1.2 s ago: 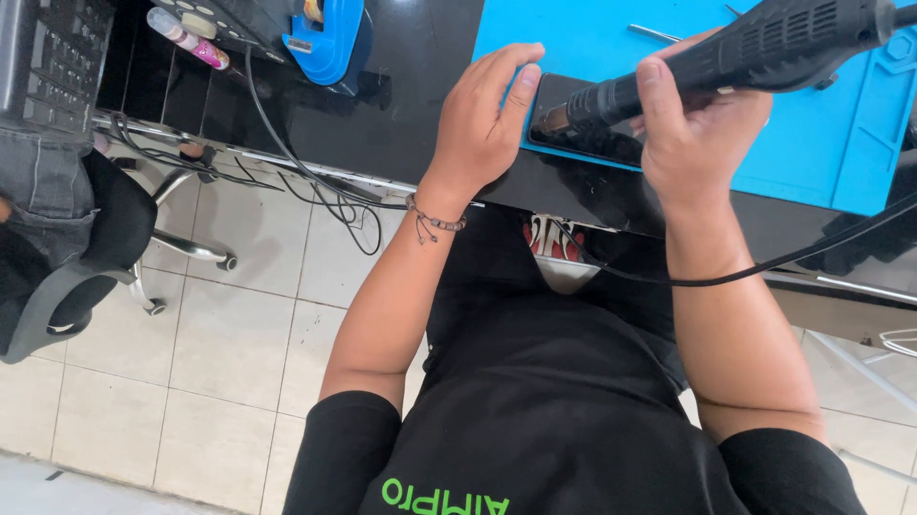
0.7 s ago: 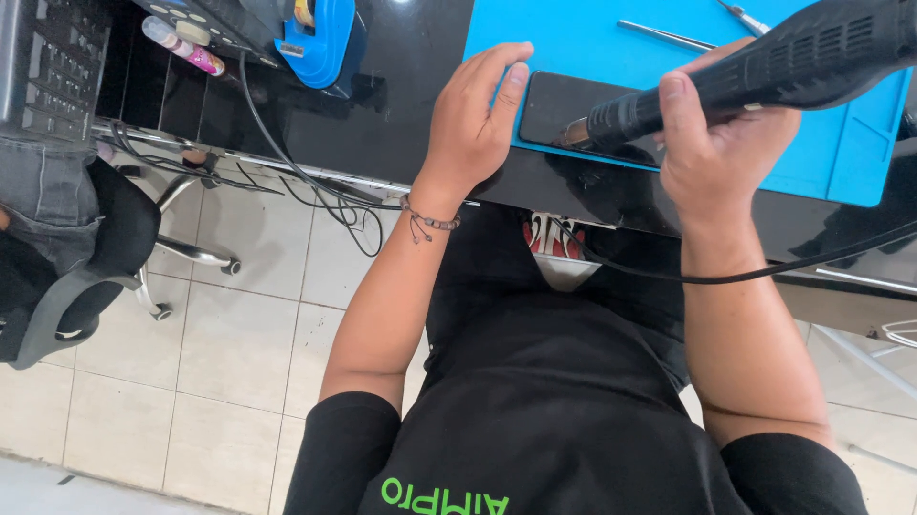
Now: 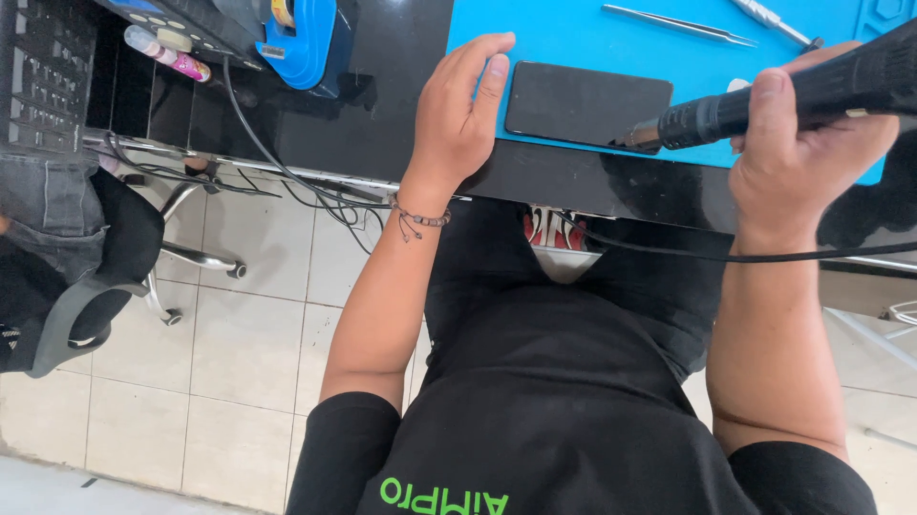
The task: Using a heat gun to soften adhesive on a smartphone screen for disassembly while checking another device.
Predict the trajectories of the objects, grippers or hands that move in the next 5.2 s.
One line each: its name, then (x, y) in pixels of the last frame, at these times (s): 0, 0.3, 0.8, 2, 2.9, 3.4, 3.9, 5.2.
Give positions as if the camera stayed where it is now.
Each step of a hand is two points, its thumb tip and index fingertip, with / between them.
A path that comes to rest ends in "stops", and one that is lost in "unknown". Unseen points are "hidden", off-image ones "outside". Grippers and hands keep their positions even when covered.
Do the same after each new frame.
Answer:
black heat gun: (820, 92) (860, 112) (786, 93) (693, 6) (856, 32) (878, 59) (875, 102) (715, 71)
right hand: (773, 69)/(779, 77) (840, 77)/(830, 89) (738, 73)/(741, 86) outside/(647, 34) outside/(821, 19) (869, 26)/(856, 42) (849, 71)/(844, 88) (649, 61)/(655, 73)

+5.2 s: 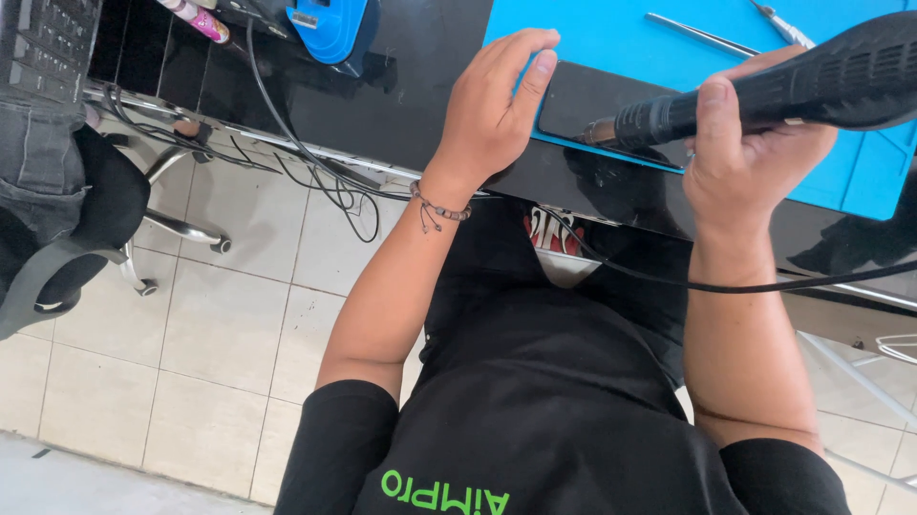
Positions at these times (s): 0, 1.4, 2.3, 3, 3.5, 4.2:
black heat gun: (781, 92) (805, 27) outside outside (911, 156) (829, 121)
right hand: (715, 73)/(716, 86) outside/(761, 54) (912, 43)/(890, 66) outside/(892, 115) (900, 125)/(875, 146) (786, 96)/(780, 110)

